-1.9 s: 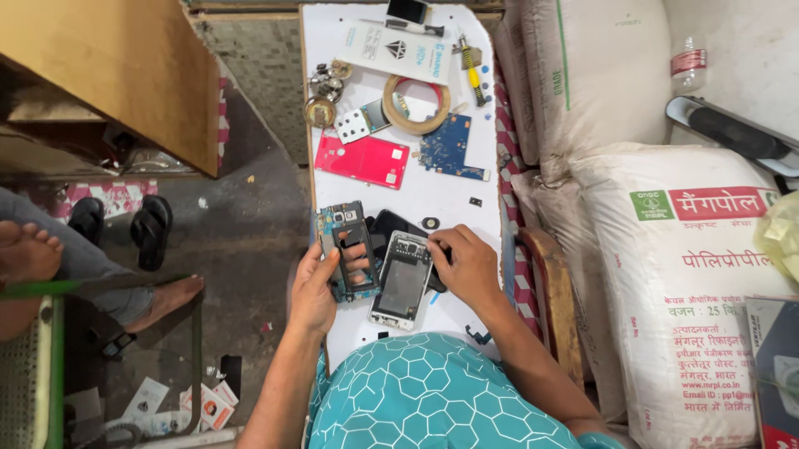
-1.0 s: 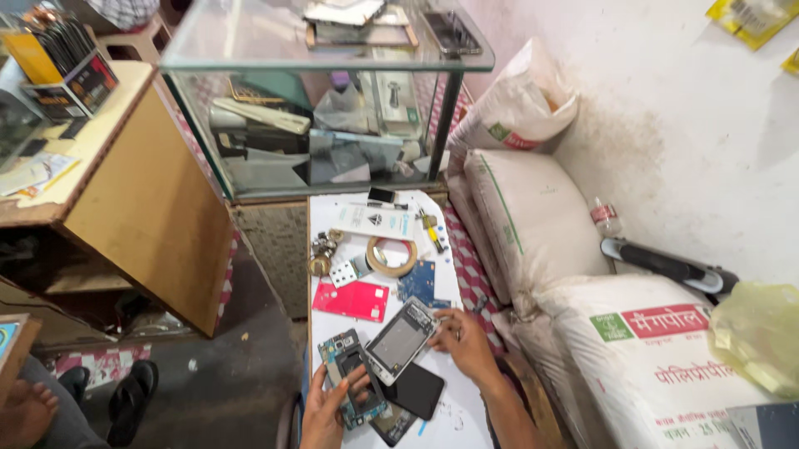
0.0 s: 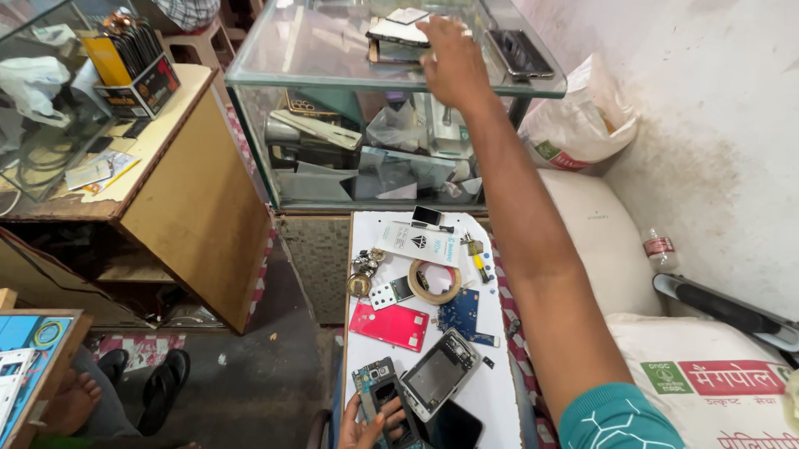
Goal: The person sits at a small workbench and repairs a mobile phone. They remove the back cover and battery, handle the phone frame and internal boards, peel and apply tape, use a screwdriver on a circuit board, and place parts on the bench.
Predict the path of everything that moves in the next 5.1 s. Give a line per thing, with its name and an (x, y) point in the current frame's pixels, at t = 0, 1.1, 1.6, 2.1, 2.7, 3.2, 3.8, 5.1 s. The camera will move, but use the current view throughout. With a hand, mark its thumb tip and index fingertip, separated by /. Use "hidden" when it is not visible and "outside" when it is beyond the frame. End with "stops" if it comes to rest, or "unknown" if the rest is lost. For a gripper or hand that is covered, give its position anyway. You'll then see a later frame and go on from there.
phone midframe with circuit board: (386, 405) (386, 410) (395, 413) (398, 415) (377, 406) (380, 405) (385, 410) (403, 416)
white phone battery: (407, 16) hidden hidden hidden (441, 388) (434, 420) (446, 427) (416, 424)
left hand: (385, 406)/(371, 373) (384, 414)/(372, 383) (389, 413)/(378, 390) (386, 417)/(380, 388) (374, 417)/(352, 381) (377, 440)/(354, 379) (382, 442)/(361, 384) (403, 440)/(381, 392)

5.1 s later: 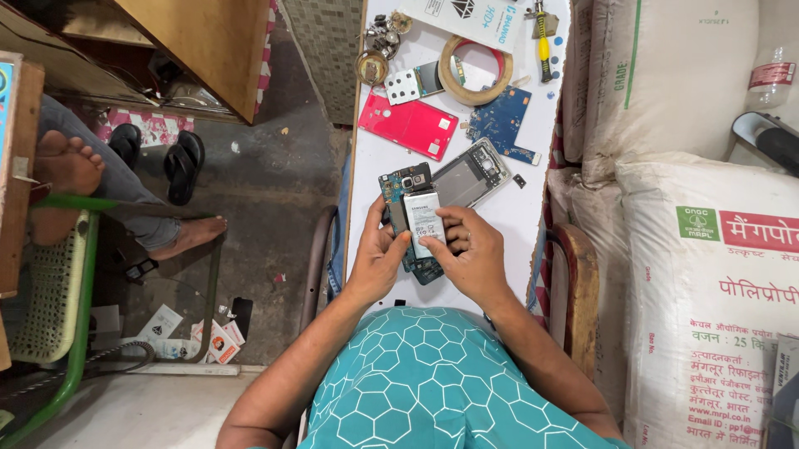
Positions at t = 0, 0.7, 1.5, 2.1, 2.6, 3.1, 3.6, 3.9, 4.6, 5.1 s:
phone midframe with circuit board: (412, 215) (416, 223) (413, 212) (402, 204) (384, 229) (372, 228) (386, 216) (383, 216) (391, 228) (407, 233)
white phone back housing: (467, 178) (467, 178) (467, 178) (467, 178) (467, 178) (467, 178) (457, 182) (465, 189) (458, 230) (458, 239)
white phone battery: (424, 223) (425, 225) (423, 219) (414, 206) (396, 234) (384, 231) (393, 221) (392, 222) (400, 231) (414, 235)
left hand: (409, 235)/(391, 190) (411, 233)/(395, 192) (418, 237)/(386, 184) (413, 230)/(372, 184) (395, 238)/(392, 210) (387, 229)/(391, 207) (393, 216)/(385, 186) (389, 217)/(382, 184) (412, 235)/(407, 207) (429, 250)/(414, 219)
right hand: (423, 240)/(437, 211) (433, 225)/(444, 210) (443, 238)/(444, 214) (438, 251)/(440, 221) (417, 275)/(418, 253) (471, 223)/(470, 201) (497, 189)/(491, 181) (509, 185)/(502, 182) (496, 220)/(499, 222) (477, 214)/(480, 191)

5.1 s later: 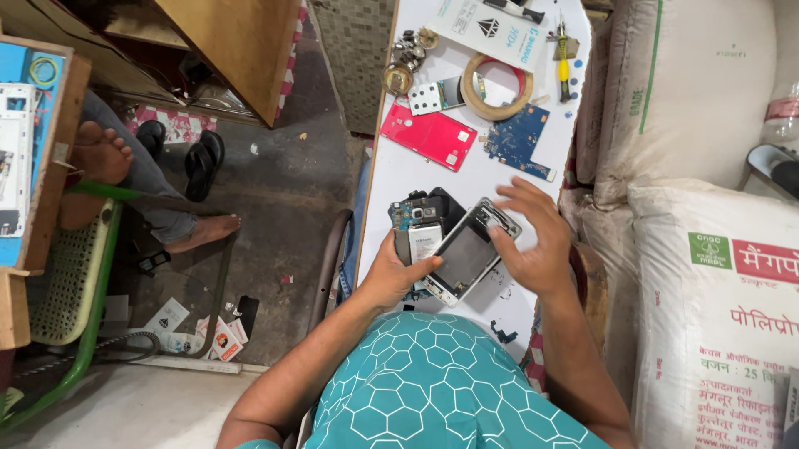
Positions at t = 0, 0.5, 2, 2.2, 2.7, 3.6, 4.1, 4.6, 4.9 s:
phone midframe with circuit board: (418, 243) (438, 257) (437, 260) (438, 260) (437, 259) (430, 246) (440, 254) (435, 250) (429, 246)
white phone back housing: (471, 252) (482, 276) (476, 282) (477, 282) (476, 281) (489, 253) (508, 263) (572, 252) (549, 262)
white phone battery: (426, 246) (444, 260) (440, 262) (442, 262) (442, 261) (436, 248) (446, 259) (442, 260) (438, 253)
left hand: (440, 261)/(426, 229) (454, 279)/(448, 236) (449, 280)/(442, 247) (450, 280)/(444, 248) (451, 279)/(443, 246) (451, 257)/(450, 234) (460, 270)/(453, 240) (427, 246)/(456, 232) (405, 236)/(447, 220)
right hand: (491, 228)/(495, 206) (448, 232)/(446, 215) (452, 232)/(447, 217) (448, 235)/(448, 220) (446, 230)/(446, 214) (443, 326)/(509, 224) (450, 325)/(572, 239) (550, 316)/(618, 207) (518, 333)/(579, 220)

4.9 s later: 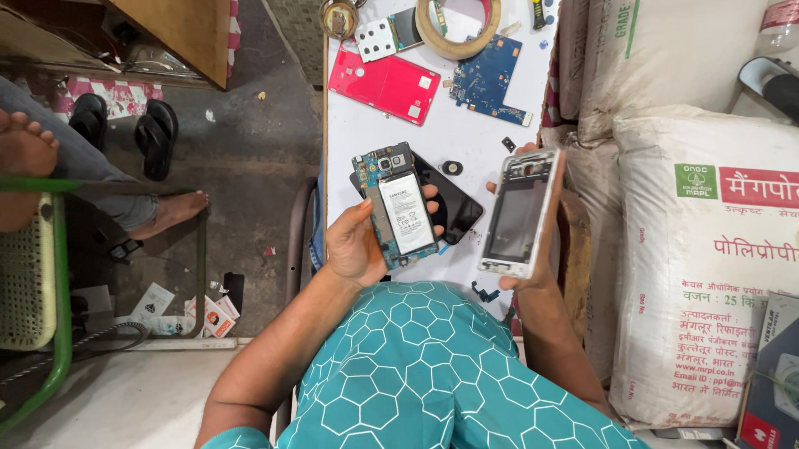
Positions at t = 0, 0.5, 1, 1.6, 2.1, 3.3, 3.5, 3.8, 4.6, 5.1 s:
phone midframe with circuit board: (396, 206) (399, 203) hidden hidden (413, 202) hidden hidden hidden hidden (479, 200)
white phone back housing: (522, 213) (420, 210) (409, 210) (414, 213) (422, 207) (435, 208) (439, 206) (441, 211) (454, 216) (485, 205)
white phone battery: (406, 213) (404, 209) hidden hidden hidden hidden hidden hidden hidden (471, 199)
left hand: (367, 199)/(413, 176) (376, 195)/(421, 180) (415, 223)/(424, 177) (424, 236)/(423, 171) (439, 235)/(422, 164) (438, 215)/(448, 194) (443, 215)/(455, 196) (445, 218)/(459, 201) (457, 223)/(480, 206) (445, 216)/(468, 213)
right hand: (495, 289)/(554, 162) (412, 277)/(434, 152) (411, 273)/(401, 154) (412, 274)/(415, 158) (414, 275)/(432, 155) (459, 176)/(466, 150) (475, 160)/(468, 164) (483, 162)/(475, 171) (490, 161)/(485, 173) (531, 152)/(509, 154)

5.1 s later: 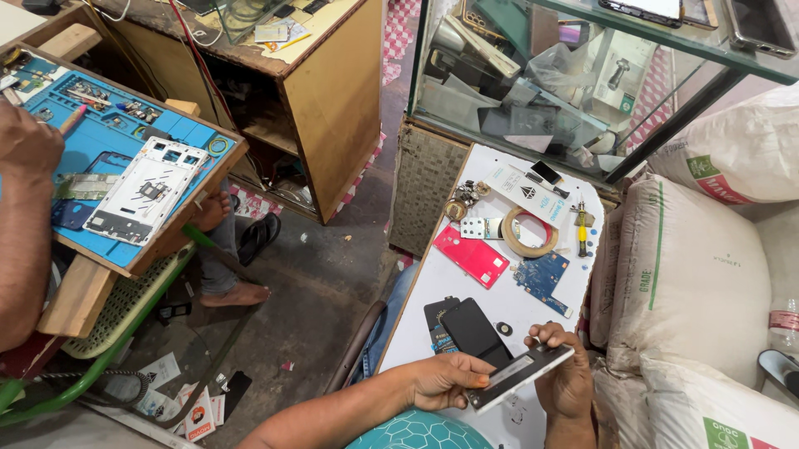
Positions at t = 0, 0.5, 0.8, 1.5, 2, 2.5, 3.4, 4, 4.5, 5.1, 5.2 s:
phone midframe with circuit board: (518, 374) (492, 364) (486, 350) (484, 354) (496, 337) (490, 339) (484, 346) stops
white phone back housing: (523, 380) (493, 367) (486, 352) (484, 357) (495, 339) (489, 340) (483, 349) stops
white phone battery: (512, 370) (483, 360) (481, 344) (478, 350) (493, 331) (487, 332) (482, 341) stops
left hand: (487, 376)/(506, 384) (465, 365)/(471, 353) (454, 327)/(464, 334) (450, 331)/(460, 336) (461, 341)/(470, 323) (446, 323)/(465, 330) (446, 341)/(459, 325) (451, 341)/(466, 338) (451, 341)/(459, 323) (454, 339)/(457, 307) (454, 340)/(458, 308)
right hand: (568, 348)/(550, 343) (550, 353)/(529, 336) (535, 355)/(524, 341) (529, 354)/(517, 341) (538, 353)/(541, 329) (530, 356)/(532, 333) (499, 391)/(529, 340) (501, 395)/(530, 346) stops

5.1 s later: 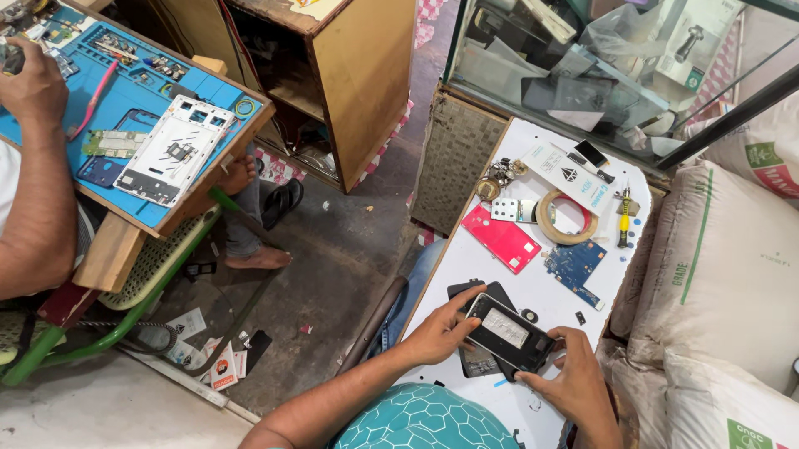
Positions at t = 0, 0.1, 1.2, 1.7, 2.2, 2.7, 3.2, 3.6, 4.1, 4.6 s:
phone midframe with circuit board: (508, 333) (508, 333) (507, 333) (508, 333) (506, 341) (494, 369) (490, 379) (495, 364) (503, 353) (499, 360)
white phone back housing: (508, 333) (508, 333) (507, 333) (508, 333) (509, 332) (502, 341) (501, 343) (502, 346) (502, 348) (500, 358)
white phone battery: (506, 328) (505, 328) (504, 329) (506, 328) (505, 332) (498, 335) (496, 338) (498, 341) (500, 345) (496, 353)
left hand: (477, 321)/(482, 288) (476, 321)/(482, 289) (479, 333)/(480, 288) (481, 332)/(482, 287) (480, 337)/(481, 288) (474, 364)/(474, 293) (467, 361)/(472, 297) (470, 361)/(473, 299) (475, 353)/(474, 303) (489, 345)/(480, 323)
right hand: (516, 375)/(553, 334) (515, 374)/(553, 334) (516, 377)/(552, 336) (517, 377)/(546, 332) (537, 366)/(545, 343) (532, 403)/(537, 389) (528, 418)/(529, 403) (529, 395)/(537, 386) (535, 375)/(542, 356) (526, 383)/(535, 362)

